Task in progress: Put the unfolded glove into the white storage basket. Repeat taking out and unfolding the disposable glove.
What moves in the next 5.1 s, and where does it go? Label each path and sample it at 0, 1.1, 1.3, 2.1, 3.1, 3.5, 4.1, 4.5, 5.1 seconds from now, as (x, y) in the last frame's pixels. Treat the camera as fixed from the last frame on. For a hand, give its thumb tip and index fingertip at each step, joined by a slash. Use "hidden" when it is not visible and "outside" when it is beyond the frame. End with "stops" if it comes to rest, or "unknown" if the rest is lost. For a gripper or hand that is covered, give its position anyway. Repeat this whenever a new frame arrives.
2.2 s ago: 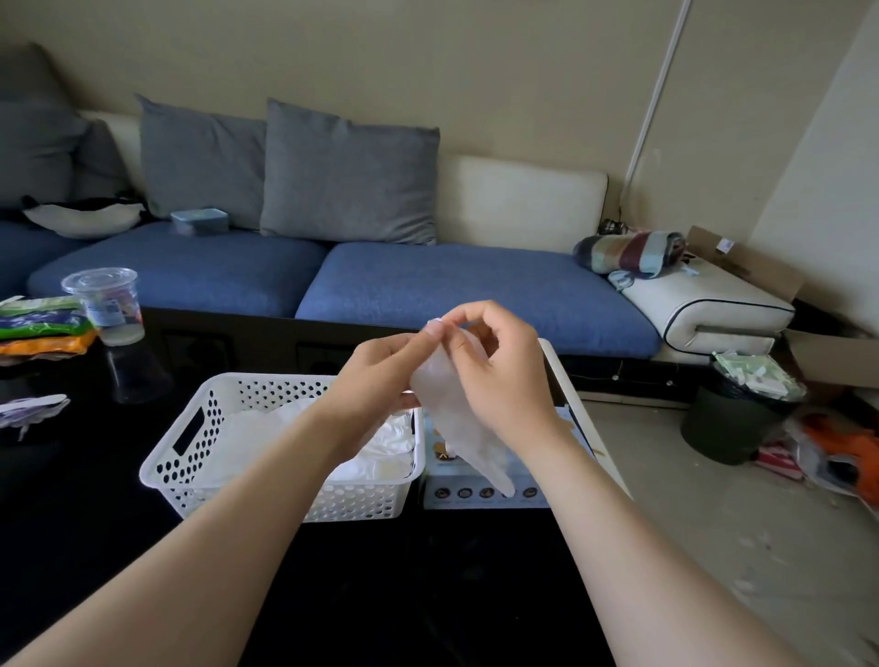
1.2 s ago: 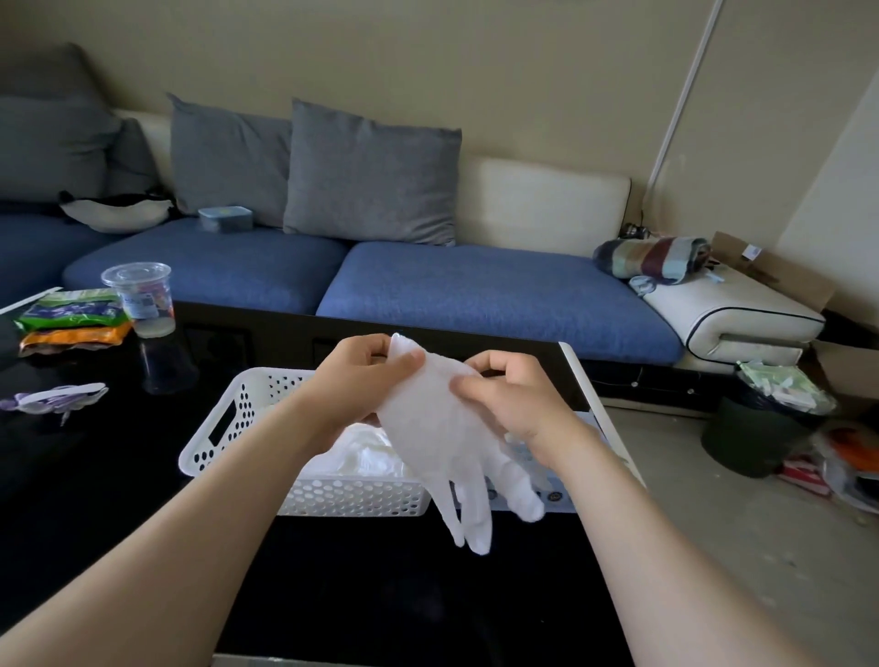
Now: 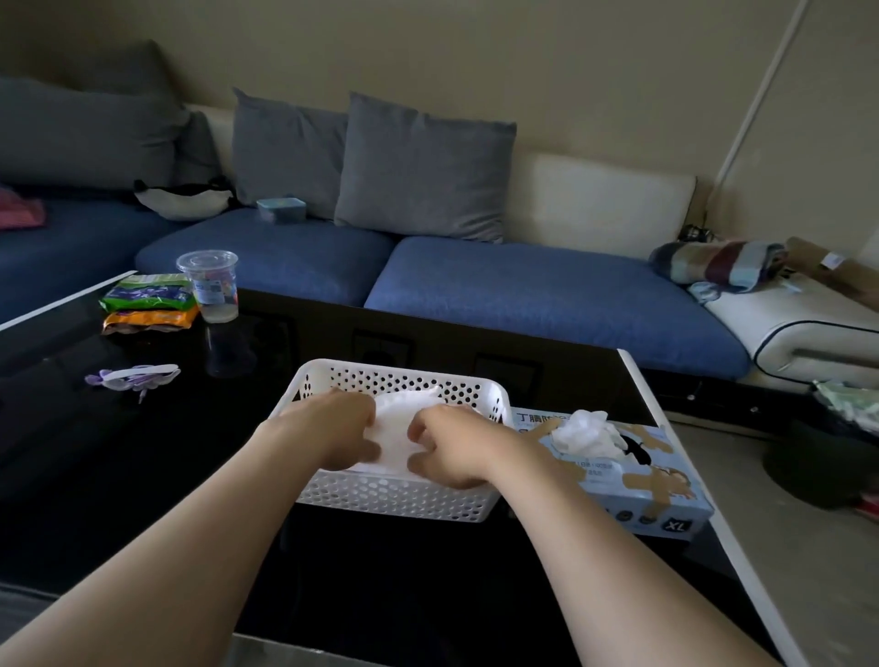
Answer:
white disposable glove: (588, 433) (588, 430) (597, 429) (633, 384) (534, 424) (531, 433) (489, 421) (424, 414) (396, 440)
left hand: (378, 447)/(370, 423) (560, 478)/(570, 420) (563, 484)/(575, 430) (572, 480)/(571, 451) (530, 332)/(517, 372) (497, 351)/(485, 370) (452, 356)/(446, 369) (378, 375)/(362, 382) (392, 420)/(393, 397)
right hand: (415, 455)/(412, 427) (610, 409)/(603, 425) (613, 402)/(609, 413) (693, 340)/(683, 369) (561, 400)/(550, 402) (543, 409)/(552, 405) (528, 392)/(532, 388) (464, 365)/(473, 364) (393, 413)/(405, 397)

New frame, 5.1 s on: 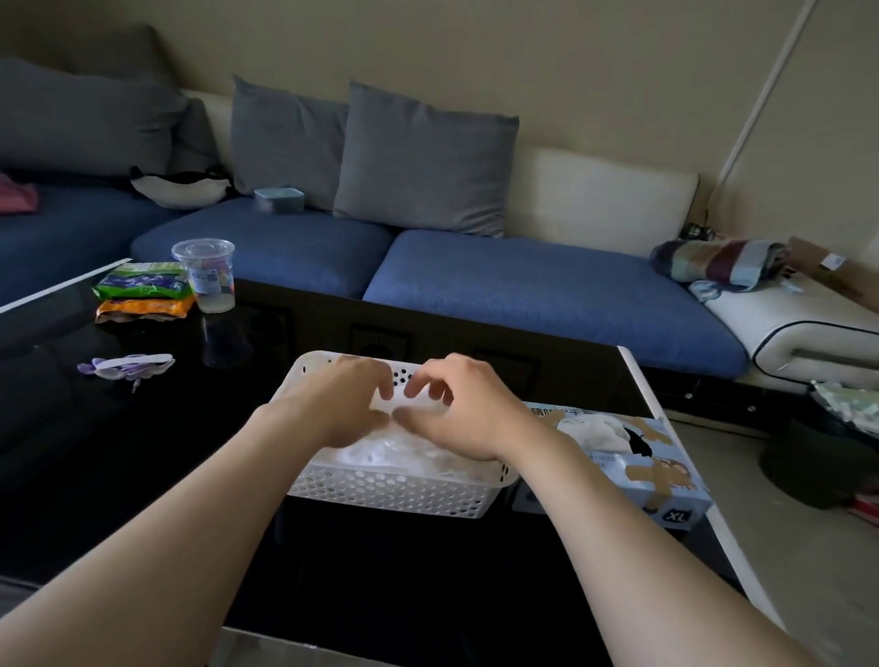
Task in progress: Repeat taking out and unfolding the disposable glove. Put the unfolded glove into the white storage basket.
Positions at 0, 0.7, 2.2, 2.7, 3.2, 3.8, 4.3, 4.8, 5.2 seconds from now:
white disposable glove: (393, 435) (429, 426) (384, 426) (384, 426) hidden hidden hidden hidden hidden
white disposable glove: (595, 432) (595, 432) (614, 405) (640, 366) (570, 419) (571, 420) (536, 431) (483, 406) (439, 411)
left hand: (389, 414)/(391, 391) (443, 449)/(414, 401) (563, 466)/(583, 429) (567, 451)/(565, 431) (560, 358)/(563, 369) (557, 358)/(564, 381) (512, 346)/(489, 383) (436, 337)/(425, 365) (384, 346)/(391, 369)
right hand: (391, 407)/(403, 391) (441, 398)/(452, 409) (649, 368)/(641, 378) (698, 330)/(686, 331) (586, 334)/(575, 338) (605, 374)/(576, 385) (575, 390)/(556, 405) (531, 356)/(527, 365) (479, 357)/(479, 375)

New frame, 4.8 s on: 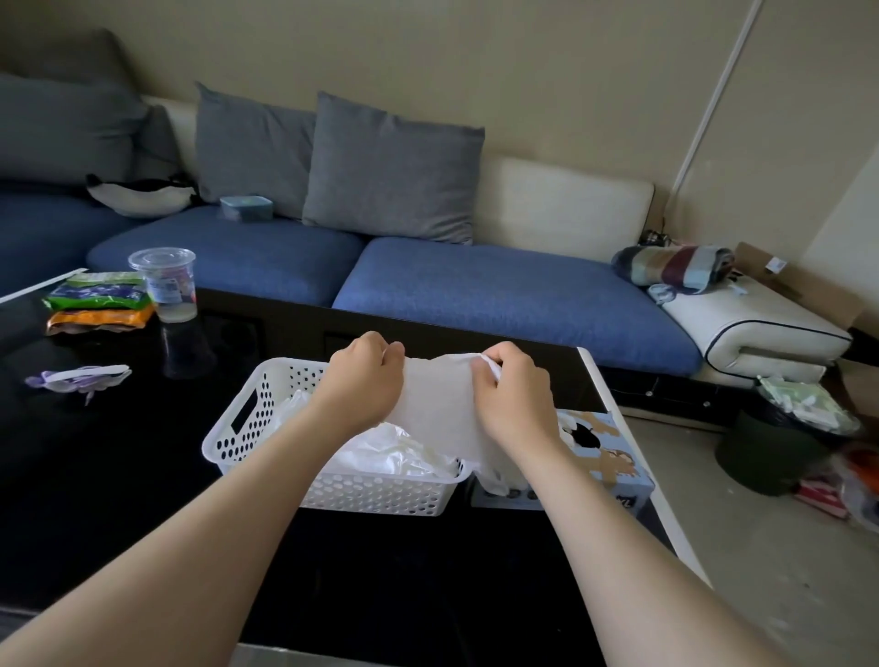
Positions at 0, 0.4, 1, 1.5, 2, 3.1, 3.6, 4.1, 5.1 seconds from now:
white disposable glove: (439, 406) (397, 413) (352, 431) (364, 427) (330, 426) (330, 426) (330, 426) hidden hidden
white disposable glove: hidden hidden (543, 424) (543, 424) (526, 428) (578, 378) (526, 391) (494, 414) (417, 408)
left hand: (392, 341)/(383, 369) (342, 351)/(350, 373) (318, 373)/(302, 361) (307, 410)/(337, 399) (475, 424)/(484, 421) (510, 489)/(510, 469) (490, 329)/(498, 387) (475, 324)/(468, 353) (347, 337)/(337, 374)
right hand: (483, 357)/(481, 365) (434, 359)/(434, 376) (376, 384)/(380, 364) (383, 427)/(392, 409) (528, 431)/(528, 424) (617, 325)/(595, 343) (545, 324)/(536, 344) (509, 378)/(530, 374) (455, 382)/(462, 382)

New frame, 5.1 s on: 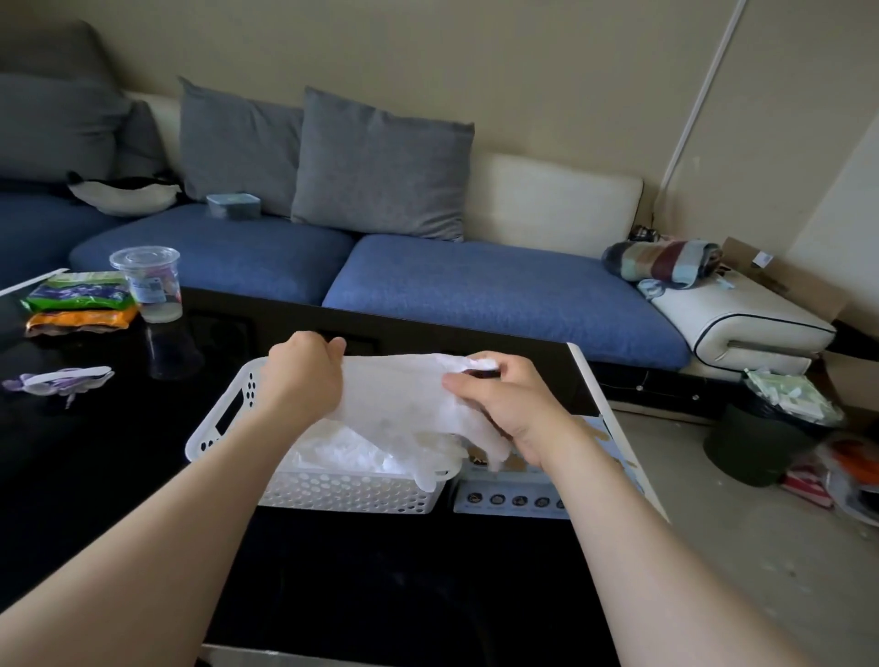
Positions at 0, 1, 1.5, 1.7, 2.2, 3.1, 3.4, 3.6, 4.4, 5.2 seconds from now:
white disposable glove: (405, 406) (383, 430) (313, 427) (313, 427) (313, 427) (313, 427) (313, 427) (313, 427) hidden hidden
white disposable glove: hidden (534, 433) (528, 432) (526, 432) (520, 431) (543, 408) (545, 371) (512, 375) (483, 412) (383, 404)
left hand: (334, 335)/(324, 373) (381, 434)/(371, 406) (366, 389)/(357, 395) (427, 395)/(430, 397) (486, 460)/(499, 445) (470, 484)/(504, 456) (487, 473)/(503, 455) (497, 359)/(491, 394) (461, 314)/(437, 365) (325, 352)/(319, 367)
right hand: (443, 379)/(450, 380) (379, 468)/(406, 434) (461, 381)/(446, 381) (512, 421)/(518, 398) (557, 422)/(554, 432) (561, 371)/(547, 378) (583, 305)/(566, 334) (541, 317)/(536, 328) (475, 373)/(483, 385) (403, 378)/(411, 375)

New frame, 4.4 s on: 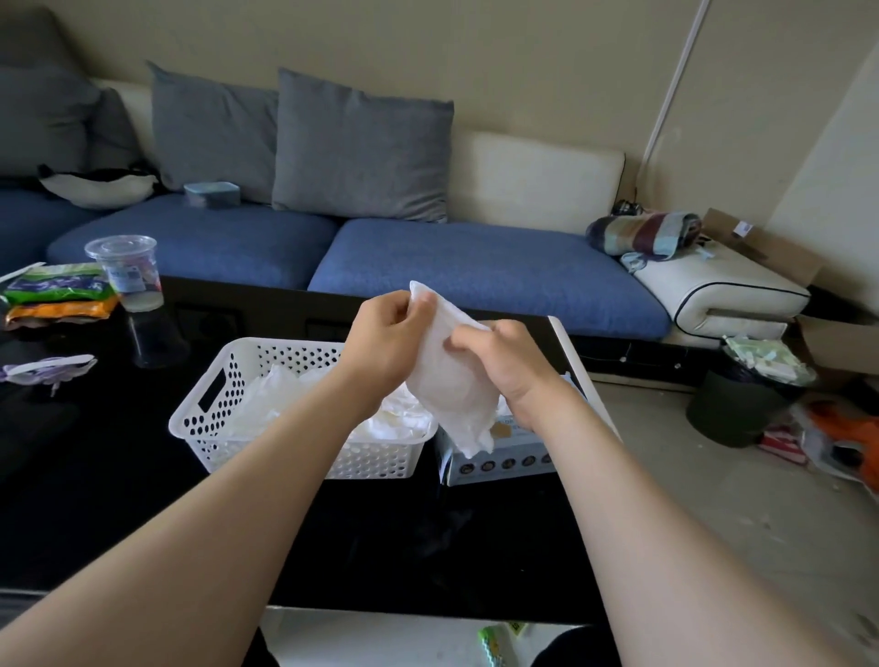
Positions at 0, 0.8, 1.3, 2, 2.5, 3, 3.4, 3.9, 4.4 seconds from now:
white disposable glove: (450, 374) (358, 374) (321, 400) (333, 395) (299, 397) stops
white disposable glove: hidden hidden (511, 397) (511, 397) (504, 402) (497, 406) (501, 401) (537, 331) (485, 364)
left hand: (428, 283)/(409, 334) (301, 328)/(297, 343) (300, 363)/(297, 340) (327, 420)/(296, 394) (407, 374)/(411, 358) (489, 455)/(486, 417) (469, 470)/(480, 429) (471, 468)/(475, 436) (456, 305)/(470, 339)
right hand: (444, 339)/(453, 351) (378, 349)/(387, 347) (348, 393)/(353, 364) (359, 433)/(358, 390) (460, 376)/(444, 366) (488, 405)/(490, 407) (499, 357)/(502, 368) (599, 281)/(581, 294) (504, 289)/(496, 303)

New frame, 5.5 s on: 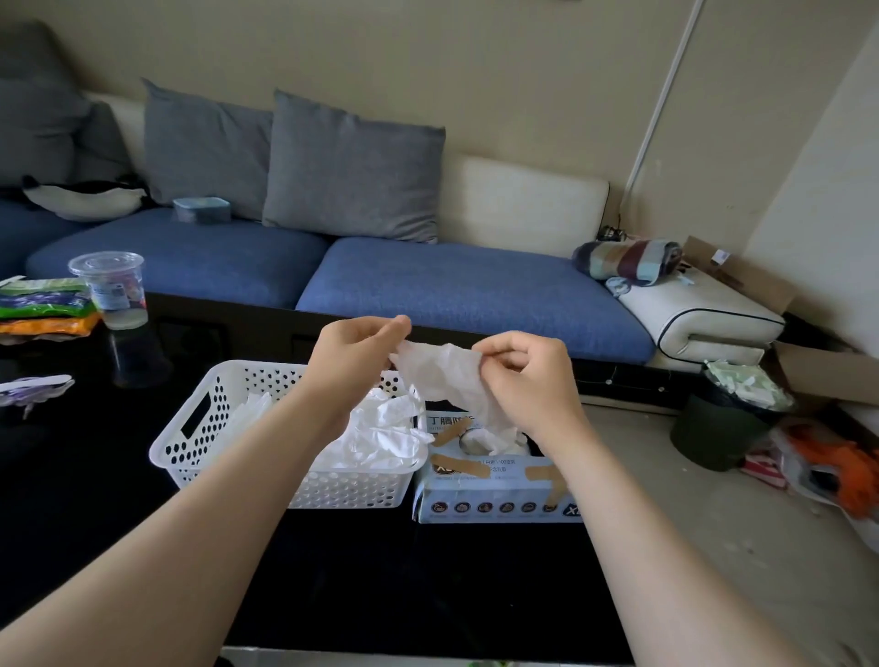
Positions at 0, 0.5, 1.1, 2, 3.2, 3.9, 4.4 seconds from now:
white disposable glove: (450, 382) (445, 387) (471, 388) (372, 394) (316, 425) (296, 419) (296, 419)
left hand: (408, 318)/(413, 331) (362, 341)/(384, 305) (437, 380)/(430, 385) (341, 330)/(332, 325) (314, 442)/(310, 412) (404, 411)/(411, 404) (484, 485)/(475, 424)
right hand: (487, 361)/(473, 354) (516, 361)/(492, 339) (514, 352)/(493, 333) (453, 344)/(441, 350) (365, 458)/(353, 415) (505, 418)/(485, 392) (497, 414)/(486, 430)

